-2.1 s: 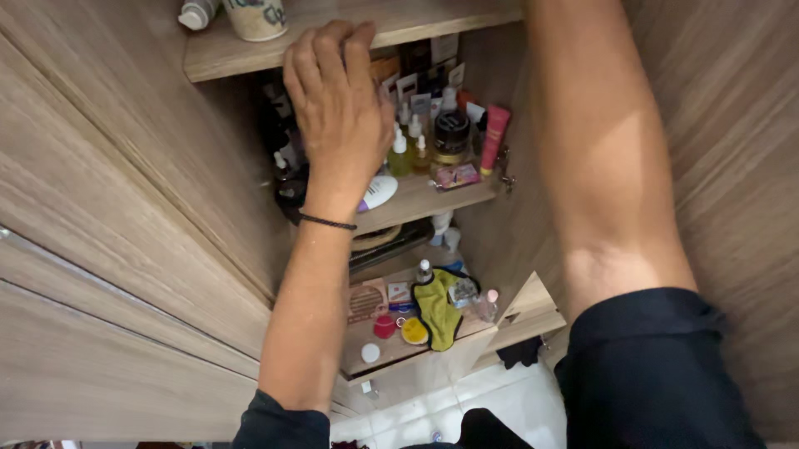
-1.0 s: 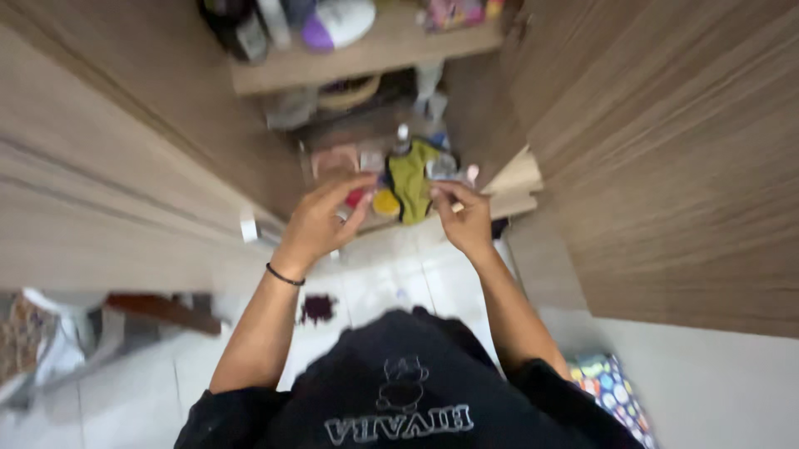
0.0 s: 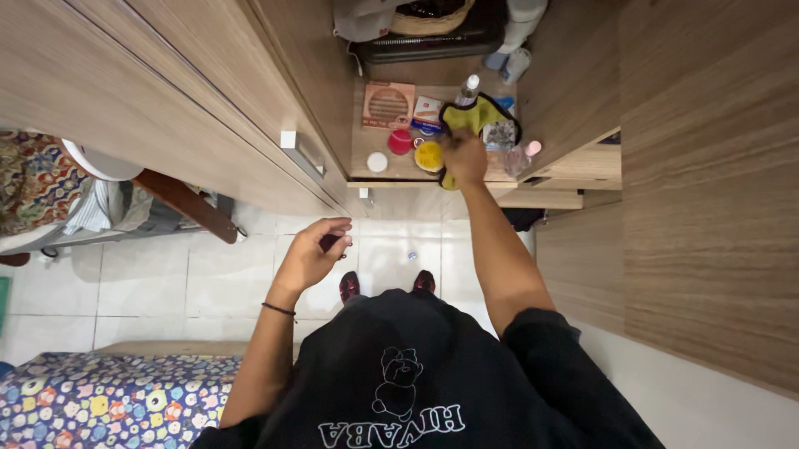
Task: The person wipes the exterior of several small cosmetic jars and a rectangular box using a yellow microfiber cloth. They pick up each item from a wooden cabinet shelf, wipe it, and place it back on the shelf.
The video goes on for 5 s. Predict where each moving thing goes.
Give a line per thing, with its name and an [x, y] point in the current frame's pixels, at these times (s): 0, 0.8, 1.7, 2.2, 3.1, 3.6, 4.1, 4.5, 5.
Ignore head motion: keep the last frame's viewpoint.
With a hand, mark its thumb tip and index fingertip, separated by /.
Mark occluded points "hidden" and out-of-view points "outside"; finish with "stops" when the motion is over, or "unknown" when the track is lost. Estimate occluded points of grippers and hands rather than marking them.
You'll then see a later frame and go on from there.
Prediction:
yellow and grey microfiber cloth: [467, 125] [538, 191] [531, 305] [367, 391] hidden hidden hidden hidden hidden
small white round jar: [377, 162] [377, 162] [390, 175] [379, 227] [361, 224] [388, 218] [380, 225] [376, 217] [356, 219]
left hand: [349, 240]/[349, 224] [395, 177]/[377, 135] [382, 177]/[391, 162] [386, 250]/[376, 208] [366, 243]/[358, 210] [371, 262]/[367, 208] [370, 249]/[364, 220] [371, 248]/[363, 200] [368, 246]/[348, 221]
right hand: [442, 135]/[453, 136] [517, 204]/[515, 201] [479, 238]/[482, 236] [418, 261]/[416, 243] [394, 271]/[383, 239] [399, 248]/[407, 204] [401, 227]/[399, 202] [408, 201]/[404, 184] [389, 237]/[391, 191]

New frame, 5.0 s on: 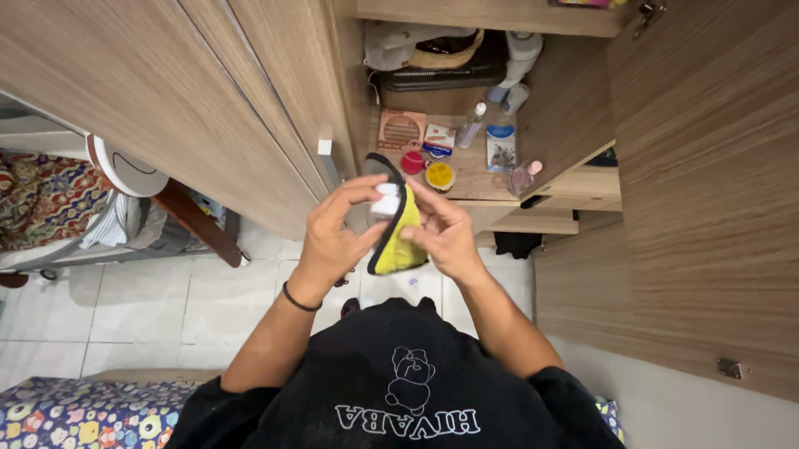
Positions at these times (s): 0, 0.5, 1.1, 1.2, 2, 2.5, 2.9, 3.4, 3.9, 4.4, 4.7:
yellow and grey microfiber cloth: [397, 232] [409, 219] [411, 239] [407, 257] [409, 255] [415, 182] [396, 248] [414, 203] [420, 187] [419, 200] [410, 225]
small white round jar: [386, 200] [397, 218] [399, 224] [398, 224] [413, 218] [410, 205] [408, 195] [402, 198] [399, 194] [396, 196] [406, 189]
left hand: [395, 224]/[382, 197] [397, 239]/[392, 191] [400, 247]/[390, 203] [400, 248]/[391, 201] [401, 232]/[401, 206] [390, 227]/[386, 188] [406, 222]/[393, 182] [406, 225]/[399, 182] [404, 221]/[397, 175] [406, 219]/[396, 176] [414, 213]/[398, 167]
right hand: [408, 226]/[410, 187] [421, 217]/[417, 199] [418, 221]/[415, 204] [416, 224]/[414, 205] [413, 224]/[405, 210] [417, 217]/[405, 202] [418, 209]/[421, 183] [416, 208]/[414, 180] [415, 203]/[418, 181] [423, 208]/[417, 191] [418, 201]/[418, 179]

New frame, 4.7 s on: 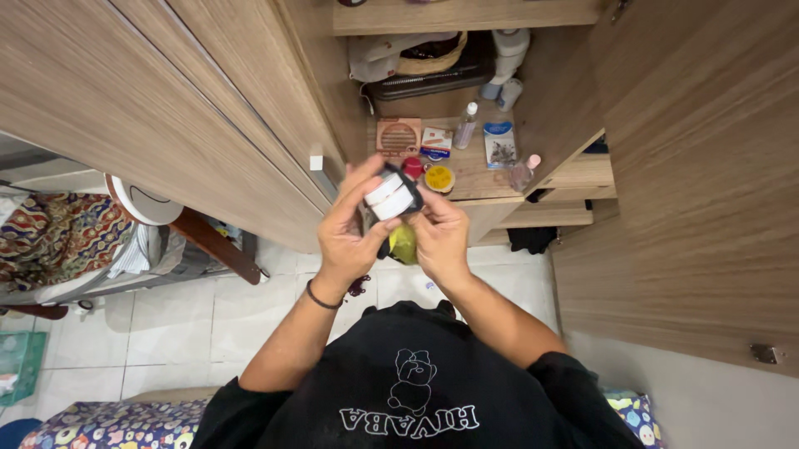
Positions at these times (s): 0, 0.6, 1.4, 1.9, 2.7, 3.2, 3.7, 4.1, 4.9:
yellow and grey microfiber cloth: [401, 231] [415, 182] [406, 225] [412, 211] [417, 211] [415, 198] [413, 243] [425, 171] [395, 232]
small white round jar: [388, 196] [395, 195] [382, 193] [388, 182] [401, 184] [391, 193] [403, 187] [405, 201] [390, 194]
left hand: [399, 219]/[379, 176] [405, 221]/[384, 172] [392, 218]/[379, 176] [392, 203]/[380, 173] [403, 208]/[395, 179] [402, 217]/[394, 176] [408, 215]/[400, 171] [406, 227]/[399, 194] [393, 223]/[382, 199]
right hand: [407, 206]/[406, 185] [414, 198]/[412, 174] [415, 203]/[406, 188] [410, 191]/[411, 170] [423, 180]/[424, 170] [428, 200]/[418, 197] [431, 200]/[428, 184] [426, 200]/[422, 182] [399, 209]/[394, 194]

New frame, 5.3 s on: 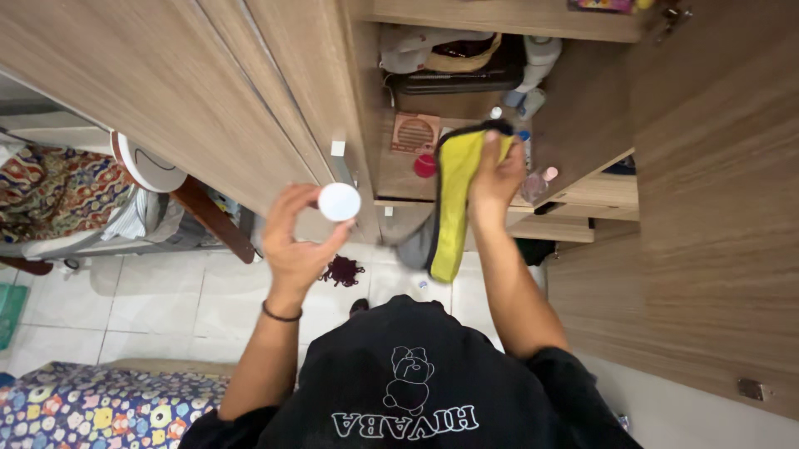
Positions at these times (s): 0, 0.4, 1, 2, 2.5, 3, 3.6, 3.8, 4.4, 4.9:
yellow and grey microfiber cloth: [453, 193] [399, 166] [406, 139] [406, 139] [406, 139] [406, 139] [406, 139] [418, 137] [393, 172] [401, 250]
small white round jar: [338, 202] [329, 214] [427, 191] hidden hidden hidden hidden hidden hidden hidden
left hand: [348, 220]/[319, 193] [336, 231]/[309, 206] [435, 208]/[416, 177] [342, 188]/[335, 171] [333, 185]/[325, 169] [339, 193]/[333, 177] [423, 196]/[418, 175] [423, 179]/[409, 141] [383, 192]/[366, 181] [384, 244]/[387, 251]
right hand: [491, 136]/[491, 133] [417, 130]/[419, 121] [421, 210]/[436, 181] unknown

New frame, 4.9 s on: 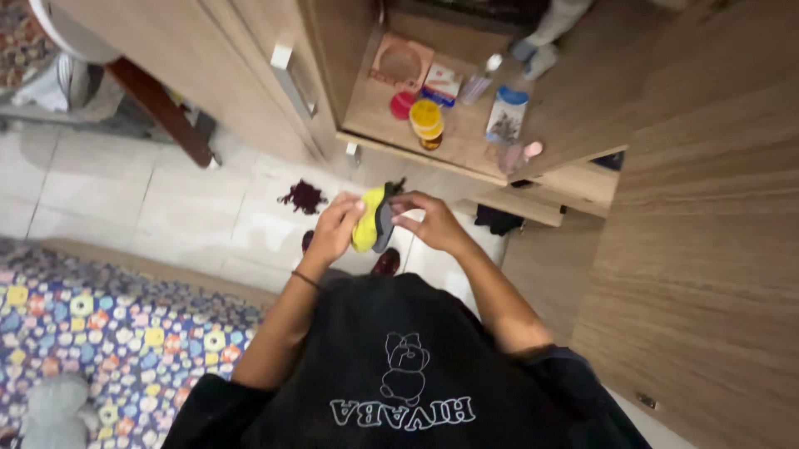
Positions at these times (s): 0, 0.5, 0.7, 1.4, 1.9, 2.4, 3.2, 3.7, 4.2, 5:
yellow and grey microfiber cloth: [375, 218] [293, 198] [337, 197] [287, 244] [324, 220] [387, 221] [406, 184] [412, 209] [398, 212] [358, 230]
small jar with blue and white label: [399, 231] [399, 231] hidden hidden hidden hidden hidden [387, 218] [360, 193] [345, 236]
left hand: [357, 207]/[360, 213] [273, 190]/[288, 186] [325, 214]/[329, 201] [274, 231]/[266, 208] [257, 210]/[248, 185] [353, 213]/[348, 202] [401, 203]/[408, 190] [397, 224]/[388, 224] [363, 197]/[363, 177] [355, 247]/[352, 208]
right hand: [393, 222]/[390, 199] [417, 215]/[418, 197] [343, 242]/[347, 213] [294, 217]/[294, 209] [358, 208]/[353, 204] [422, 189]/[412, 193] [422, 191]/[415, 193] [428, 206]/[419, 205] [418, 209]/[411, 204] [364, 238]/[360, 235]

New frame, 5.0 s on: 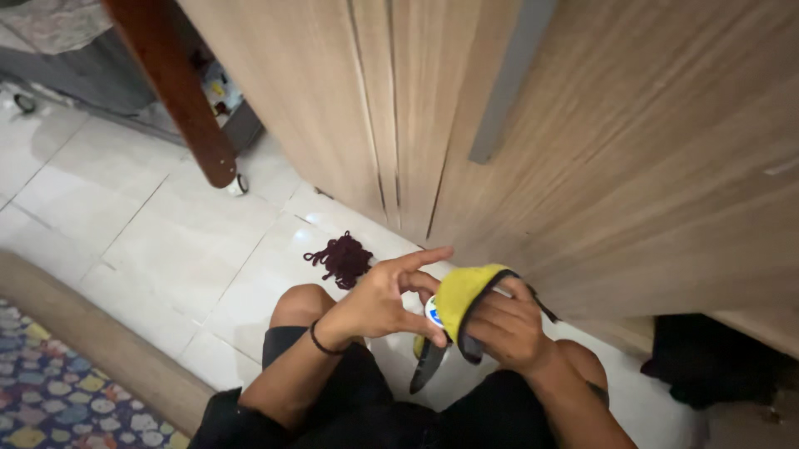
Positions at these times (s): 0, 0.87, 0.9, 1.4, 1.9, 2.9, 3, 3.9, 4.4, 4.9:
yellow and grey microfiber cloth: [464, 306] [453, 289] [455, 278] [452, 287] [443, 270] [466, 265] [482, 272] hidden hidden hidden
small jar with blue and white label: [436, 312] [450, 302] [451, 301] [449, 288] [447, 280] [443, 259] [464, 277] hidden hidden hidden
left hand: [440, 340]/[451, 250] [454, 317]/[438, 241] [456, 315]/[435, 240] [448, 303]/[449, 227] [448, 299]/[439, 219] [451, 284]/[444, 178] [470, 295]/[463, 170] unknown
right hand: [461, 325]/[457, 316] [457, 313]/[463, 295] [461, 309]/[467, 292] [461, 296]/[462, 281] [450, 286]/[451, 270] [473, 303]/[481, 284] [487, 299]/[501, 273] unknown

